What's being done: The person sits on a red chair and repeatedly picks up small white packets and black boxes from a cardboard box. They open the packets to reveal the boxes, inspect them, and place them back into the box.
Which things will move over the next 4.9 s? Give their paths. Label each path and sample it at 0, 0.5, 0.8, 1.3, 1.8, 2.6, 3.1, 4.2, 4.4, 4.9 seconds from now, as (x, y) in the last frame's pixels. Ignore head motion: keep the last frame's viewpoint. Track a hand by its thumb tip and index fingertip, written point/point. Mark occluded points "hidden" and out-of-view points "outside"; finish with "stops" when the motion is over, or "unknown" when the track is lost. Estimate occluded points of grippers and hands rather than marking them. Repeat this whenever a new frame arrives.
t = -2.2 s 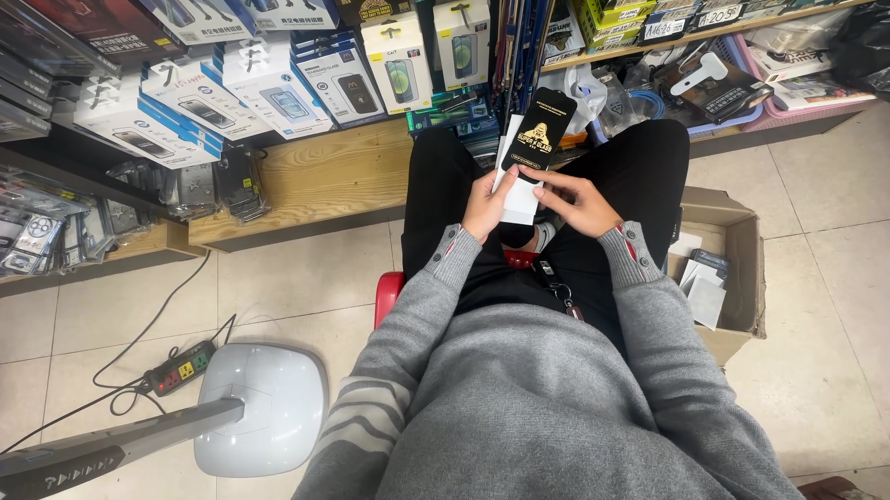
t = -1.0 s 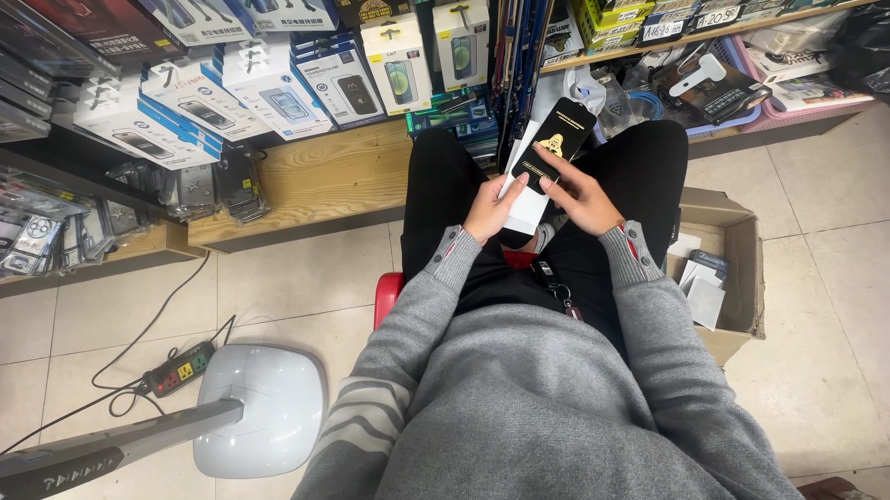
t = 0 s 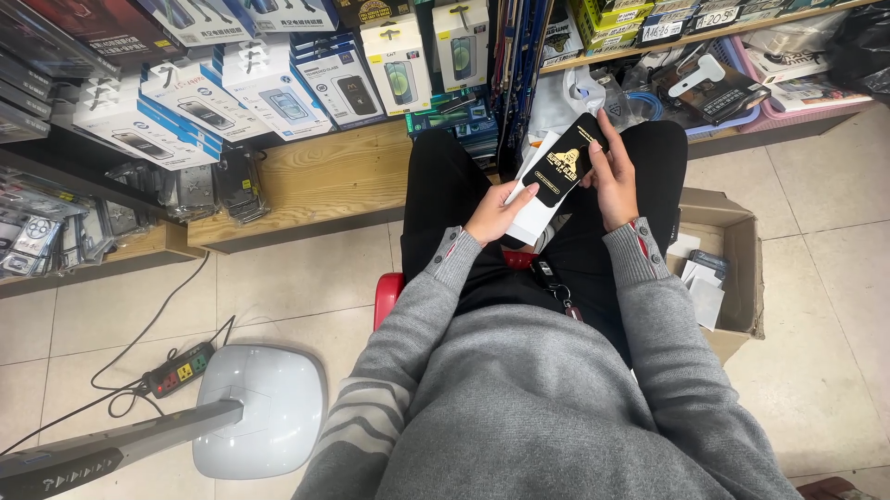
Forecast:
black screen protector with gold logo: (565, 160) (560, 153) (555, 149) (567, 158) (565, 158) (534, 135) (550, 143) (536, 134) (537, 137) (562, 158)
white paper sleeve: (535, 208) (532, 203) (529, 202) (535, 208) (535, 208) (519, 189) (528, 195) (520, 189) (521, 190) (533, 208)
white paper sleeve: (530, 162) (521, 157) (517, 156) (528, 161) (528, 161) (499, 149) (512, 152) (499, 149) (500, 149) (526, 157)
left hand: (542, 187)/(541, 207) (538, 181)/(537, 200) (533, 180)/(533, 198) (541, 186)/(539, 205) (541, 186)/(539, 206) (517, 164)/(522, 183) (532, 174)/(535, 190) (519, 166)/(524, 183) (523, 166)/(527, 185) (538, 186)/(540, 202)
right hand: (595, 141)/(601, 110) (546, 177)/(545, 140) (533, 195)/(522, 165) (570, 156)/(563, 131) (575, 153)/(587, 114) (530, 196)/(519, 170) (567, 158)/(553, 152) (535, 198)/(525, 170) (542, 189)/(528, 175) (587, 147)/(600, 116)

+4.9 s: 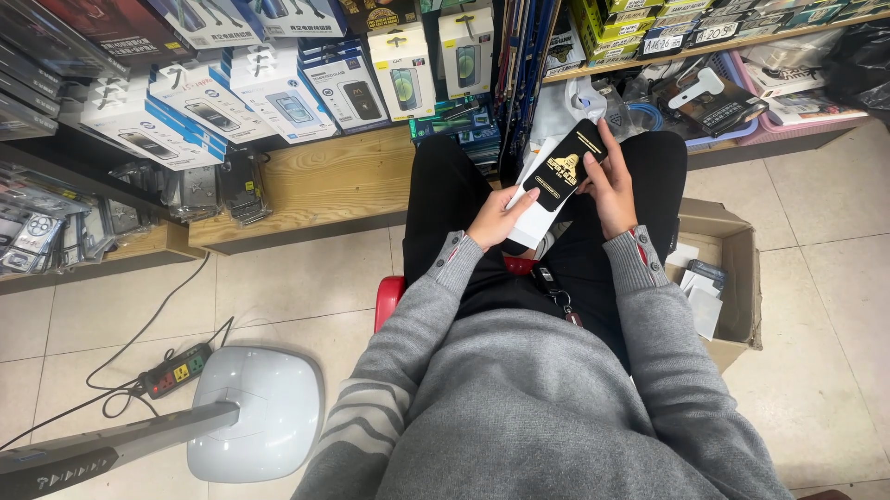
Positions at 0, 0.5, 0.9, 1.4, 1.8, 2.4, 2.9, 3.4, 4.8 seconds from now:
left hand: (541, 192)/(542, 208) (535, 188)/(536, 204) (536, 189)/(539, 206) (544, 199)/(545, 214) (536, 190)/(538, 205) (539, 189)/(542, 203) (545, 196)/(544, 206) (526, 181)/(530, 182) (535, 187)/(540, 191)
right hand: (590, 156)/(602, 125) (534, 196)/(530, 159) (546, 185)/(537, 161) (585, 155)/(599, 120) (538, 193)/(538, 151) (588, 156)/(591, 130) (573, 160)/(575, 154) (556, 171)/(557, 166) (569, 165)/(569, 164)

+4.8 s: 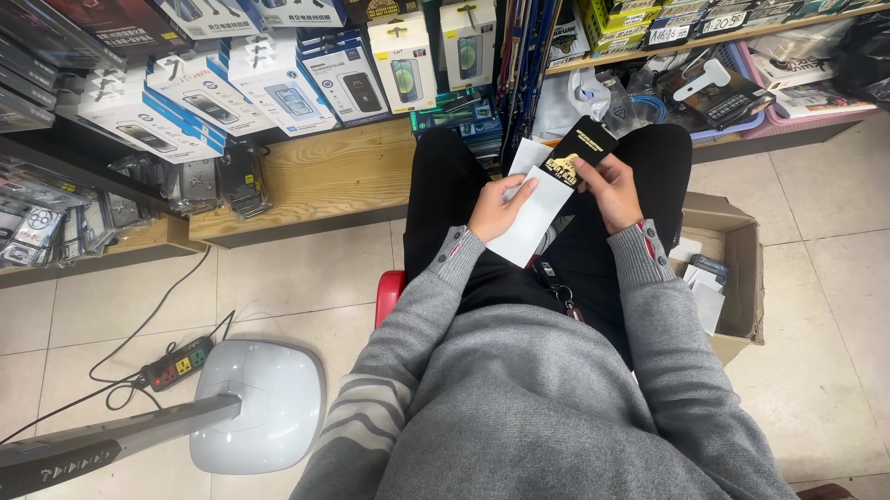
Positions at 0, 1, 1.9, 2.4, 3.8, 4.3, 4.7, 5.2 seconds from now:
black screen protector with gold logo: (574, 158) (551, 159) hidden hidden hidden hidden hidden hidden
white paper sleeve: (530, 218) (527, 213) (568, 183) (732, 227) (712, 301) stops
white paper sleeve: (527, 158) (516, 156) (522, 168) (529, 184) (537, 184) (532, 184) (540, 189) (545, 191)
left hand: (538, 180)/(542, 184) (533, 176)/(536, 175) (518, 168)/(532, 172) (528, 173)/(544, 178) (535, 177)/(549, 180) (532, 183)/(537, 158) (538, 193)/(529, 163) (545, 199)/(543, 179)
right hand: (572, 158)/(572, 158) (558, 175)/(559, 149) (591, 159)/(594, 153) (762, 250)/(755, 250) (694, 328)/(693, 331) (726, 236)/(724, 236) (604, 137)/(596, 135) (582, 152)/(571, 160)

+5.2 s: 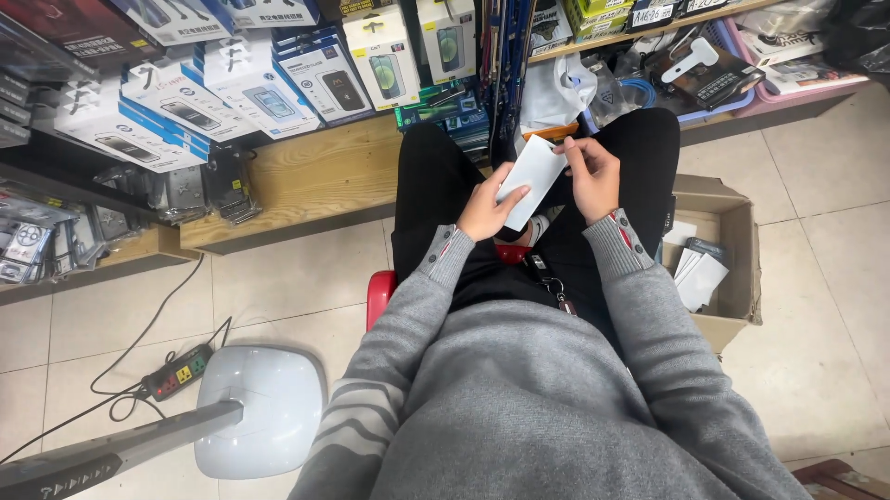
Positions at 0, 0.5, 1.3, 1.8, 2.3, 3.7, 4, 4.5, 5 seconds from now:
black screen protector with gold logo: hidden hidden (609, 124) (556, 149) (537, 135) (545, 138) (542, 136) (551, 144) (555, 149)
left hand: (532, 190)/(529, 170) (533, 191)/(531, 173) (512, 178)/(509, 176) (529, 181)/(535, 183) (515, 167)/(521, 170) (521, 172)/(526, 167) (517, 169)/(524, 168) (524, 176)/(528, 171) (528, 181)/(534, 177)
right hand: (567, 140)/(557, 148) (558, 148)/(555, 154) (643, 117)/(629, 125) (583, 134)/(581, 127) (536, 165)/(526, 136) (535, 167)/(533, 127) (520, 191)/(510, 162) (551, 157)/(543, 138) (578, 136)/(595, 98)

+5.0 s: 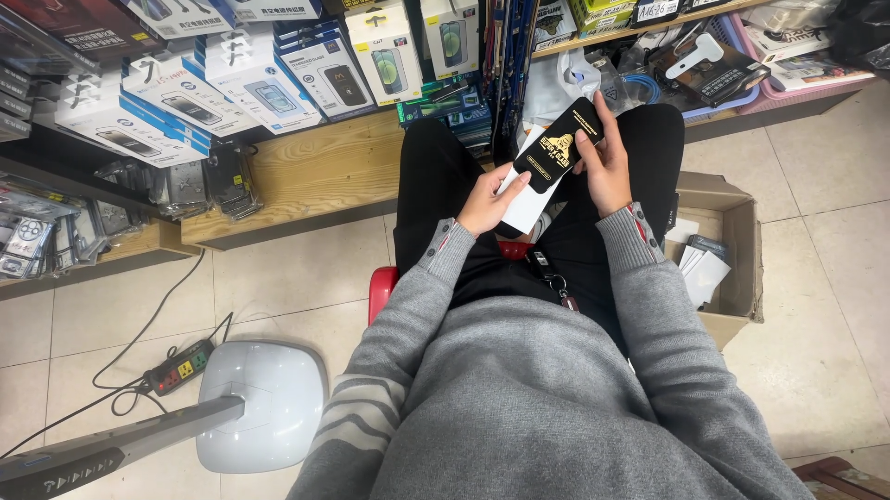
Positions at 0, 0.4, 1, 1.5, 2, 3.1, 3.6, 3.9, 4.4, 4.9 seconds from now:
white paper sleeve: (528, 194) (525, 191) (528, 193) (529, 194) (519, 181) (518, 181) (509, 171) (515, 172) (524, 189) (517, 181)
black screen protector with gold logo: (559, 144) (553, 140) (559, 142) (561, 144) (542, 128) (541, 127) (522, 117) (530, 121) (552, 136) (539, 127)
left hand: (531, 176)/(537, 173) (525, 171)/(531, 169) (529, 175)/(535, 171) (531, 176)/(538, 174) (519, 164)/(526, 161) (517, 162)/(524, 162) (504, 153)/(509, 151) (509, 157)/(512, 153) (525, 169)/(529, 166) (514, 163)/(521, 160)
right hand: (582, 131)/(599, 93) (533, 172)/(532, 130) (539, 164)/(528, 142) (570, 139)/(583, 98) (524, 189)/(515, 158) (526, 176)/(526, 132) (525, 190)/(514, 166) (539, 165)/(526, 149) (583, 133)/(595, 97) (523, 182)/(514, 150)

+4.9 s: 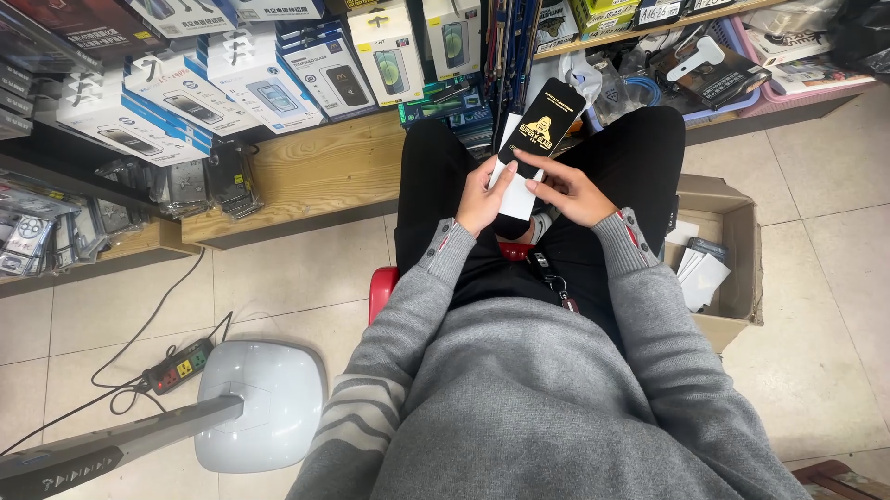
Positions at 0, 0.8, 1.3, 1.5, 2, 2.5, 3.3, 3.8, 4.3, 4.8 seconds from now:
black screen protector with gold logo: (541, 128) (558, 145) (551, 138) (551, 135) (559, 142) (553, 140) (547, 125) (550, 158) (594, 117) (577, 127)
left hand: (516, 164)/(522, 161) (532, 177)/(538, 175) (525, 171)/(531, 166) (522, 170)/(528, 164) (530, 174)/(536, 170) (526, 171)/(533, 170) (524, 165)/(526, 160) (515, 166)/(519, 169) (524, 172)/(525, 169) (523, 173)/(525, 171)
right hand: (525, 183)/(516, 151) (573, 139)/(594, 95) (525, 182)/(524, 136) (527, 192)/(516, 162) (566, 143)/(561, 119) (547, 158)/(556, 110) (572, 138)/(573, 129) (543, 156)/(544, 153) (594, 129)/(594, 126) (582, 143)/(582, 130)

